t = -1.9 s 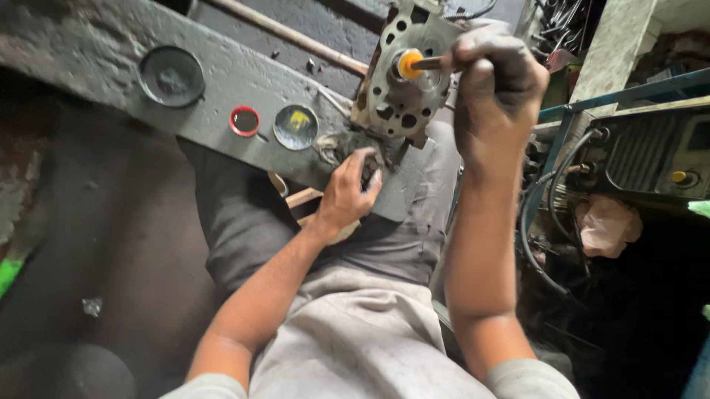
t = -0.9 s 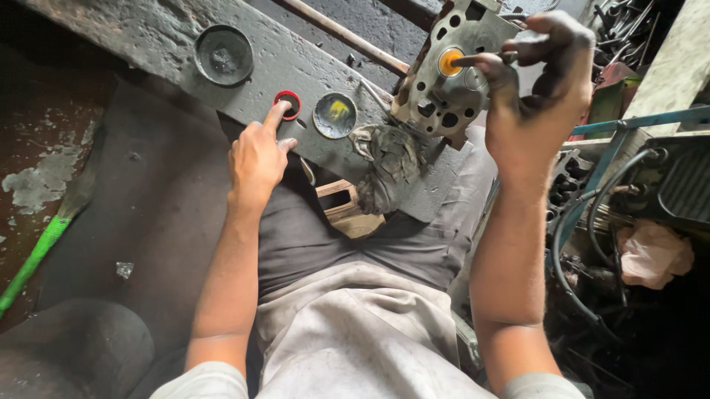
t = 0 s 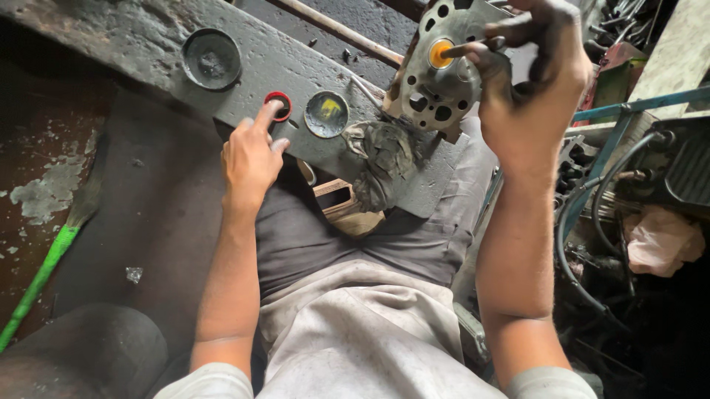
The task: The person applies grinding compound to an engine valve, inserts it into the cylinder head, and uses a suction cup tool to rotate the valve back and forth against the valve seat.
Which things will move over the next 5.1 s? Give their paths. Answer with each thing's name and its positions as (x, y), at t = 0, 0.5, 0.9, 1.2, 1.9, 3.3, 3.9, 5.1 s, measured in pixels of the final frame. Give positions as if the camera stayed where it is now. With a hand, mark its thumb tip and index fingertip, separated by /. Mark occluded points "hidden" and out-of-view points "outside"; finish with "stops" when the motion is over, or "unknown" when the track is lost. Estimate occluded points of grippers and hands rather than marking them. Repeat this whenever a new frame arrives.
valve lapping stick with orange suction cup: (464, 50) (476, 53) (483, 47) (473, 49) (486, 47) (461, 53) hidden (430, 48)
left hand: (286, 145)/(276, 107) (426, 121)/(419, 67) (434, 111)/(422, 70) (409, 139)/(397, 109) (431, 146)/(411, 99) (432, 170)/(404, 120) (519, 48)/outside (519, 35)/(548, 2)
right hand: (473, 50)/(515, 11) (486, 45)/(517, 29) (509, 45)/(509, 29) (470, 51)/(510, 45) (508, 44)/(508, 29) (542, 22)/outside outside (468, 73)/(520, 3)

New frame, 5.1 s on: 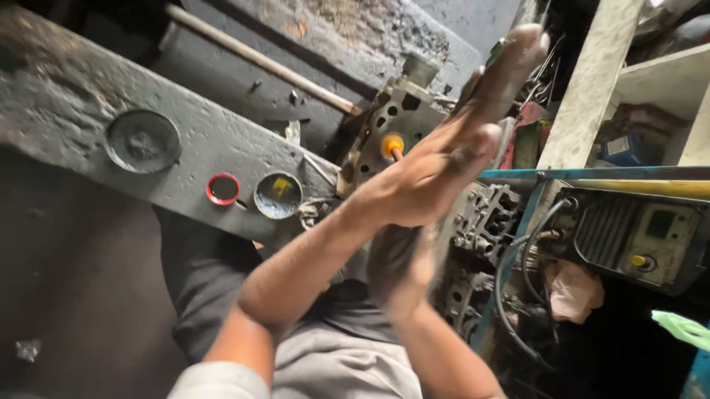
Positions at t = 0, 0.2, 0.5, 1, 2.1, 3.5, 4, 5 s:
valve lapping stick with orange suction cup: (397, 154) (432, 160) (417, 160) (431, 147) (394, 134) (413, 138) (415, 140) (393, 130)
left hand: (481, 165)/(504, 115) (498, 314)/(489, 212) (491, 265)/(509, 173) (495, 268)/(499, 159) (501, 198)/(508, 96) (480, 244)/(455, 136) (464, 266)/(448, 164) (495, 202)/(488, 112)
right hand: (433, 183)/(481, 122) (443, 171)/(489, 112) (446, 178)/(486, 120) (450, 177)/(484, 123) (450, 181)/(460, 140) (466, 166)/(451, 140) (484, 158)/(460, 136) (451, 173)/(440, 130)

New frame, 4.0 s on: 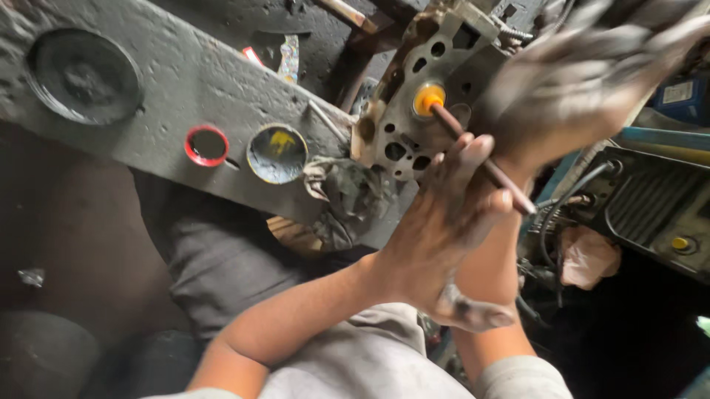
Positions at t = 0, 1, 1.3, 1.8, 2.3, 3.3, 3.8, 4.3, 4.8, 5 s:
valve lapping stick with orange suction cup: (472, 147) (437, 118) (467, 156) (459, 160) (510, 225) (502, 204) (491, 218) (512, 256) (487, 203) (491, 214)
dirty grey rag: (346, 194) (346, 194) (346, 194) (346, 194) (340, 200) (346, 218) (352, 222) (353, 293) stops
left hand: (504, 319)/(514, 192) (567, 252)/(589, 116) (525, 333)/(540, 187) (496, 331)/(491, 233) (388, 209)/(388, 198) (418, 232)/(434, 192) (423, 242)/(444, 208) (398, 166)/(413, 82) (400, 166)/(403, 80) (398, 165)/(405, 81)
right hand: (572, 196)/(550, 163) (510, 195)/(504, 125) (491, 179)/(490, 117) (486, 189)/(488, 140) (564, 288)/(572, 240) (481, 235)/(539, 210) (489, 250)/(500, 215) (558, 314)/(542, 254) (494, 228)/(534, 203) (525, 248)/(532, 195)

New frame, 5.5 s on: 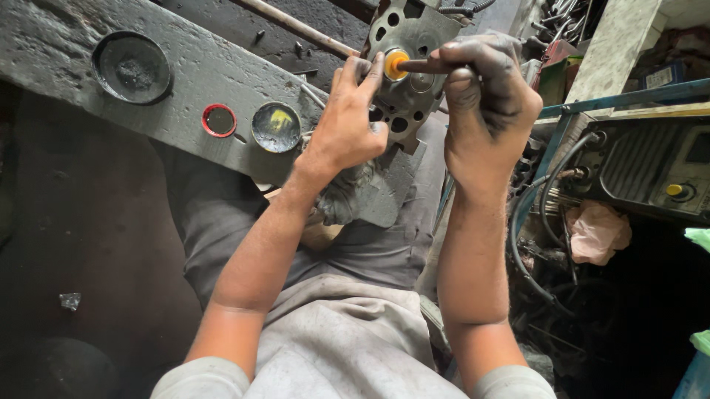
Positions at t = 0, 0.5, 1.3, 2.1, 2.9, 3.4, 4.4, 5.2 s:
valve lapping stick with orange suction cup: (427, 67) (434, 67) (424, 89) (436, 84) (407, 67) (390, 65) (421, 53) (413, 40)
dirty grey rag: (347, 191) (347, 191) (340, 165) (337, 171) stops
left hand: (377, 122)/(378, 53) (379, 118)/(375, 50) (364, 193)/(346, 153) (444, 172)/(418, 82) (497, 146)/(483, 2) (502, 41)/outside (505, 147)/(498, 13) (487, 132)/(473, 17)
right hand: (454, 70)/(444, 51) (453, 74)/(459, 61) (427, 95)/(452, 79) (544, 11)/outside (529, 7)/outside (439, 70)/(425, 56) (419, 98)/(408, 84) (403, 90)/(395, 73)

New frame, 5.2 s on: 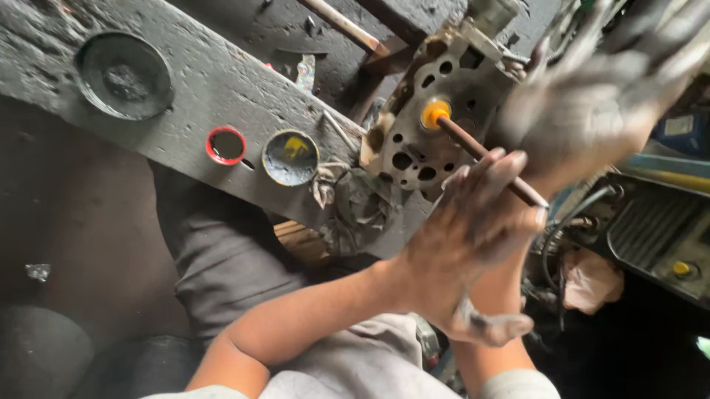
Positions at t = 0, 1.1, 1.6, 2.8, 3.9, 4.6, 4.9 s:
valve lapping stick with orange suction cup: (484, 155) (492, 219) (497, 224) (495, 222) (512, 208) (508, 195) (501, 217)
left hand: (545, 289)/(569, 166) (268, 247)/(234, 216) (289, 238)/(273, 181) (311, 218)/(300, 165) (390, 169)/(424, 103) (393, 161)/(427, 101) (397, 163)/(425, 98)
right hand: (459, 212)/(450, 178) (536, 250)/(526, 214) (516, 230)/(513, 202) (511, 234)/(524, 208) (538, 219)/(565, 204) (508, 213)/(535, 208) (500, 232)/(522, 221)

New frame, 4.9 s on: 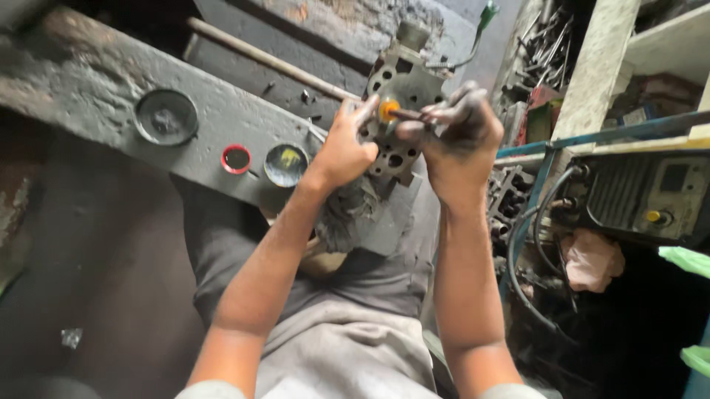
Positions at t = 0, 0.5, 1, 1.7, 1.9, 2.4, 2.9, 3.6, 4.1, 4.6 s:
valve lapping stick with orange suction cup: (408, 115) (406, 114) (408, 121) (387, 113) (385, 124) (392, 119) (399, 114) (381, 87) (409, 115) (395, 113)
dirty grey rag: (349, 209) (349, 209) (343, 190) (323, 184) stops
left hand: (367, 147)/(375, 99) (363, 152)/(374, 97) (363, 217)/(358, 195) (438, 119)/(447, 51) (447, 184)/(422, 108) (437, 70)/outside (461, 181)/(452, 104) (456, 91)/(437, 5) (358, 170)/(352, 152) (277, 133)/(276, 127)
right hand: (411, 124)/(424, 117) (433, 121)/(428, 105) (411, 113)/(428, 111) (505, 64)/(504, 23) (478, 86)/(489, 44) (464, 106)/(465, 68) (482, 63)/(489, 24) (452, 99)/(461, 58) (448, 106)/(439, 86) (421, 136)/(423, 134)

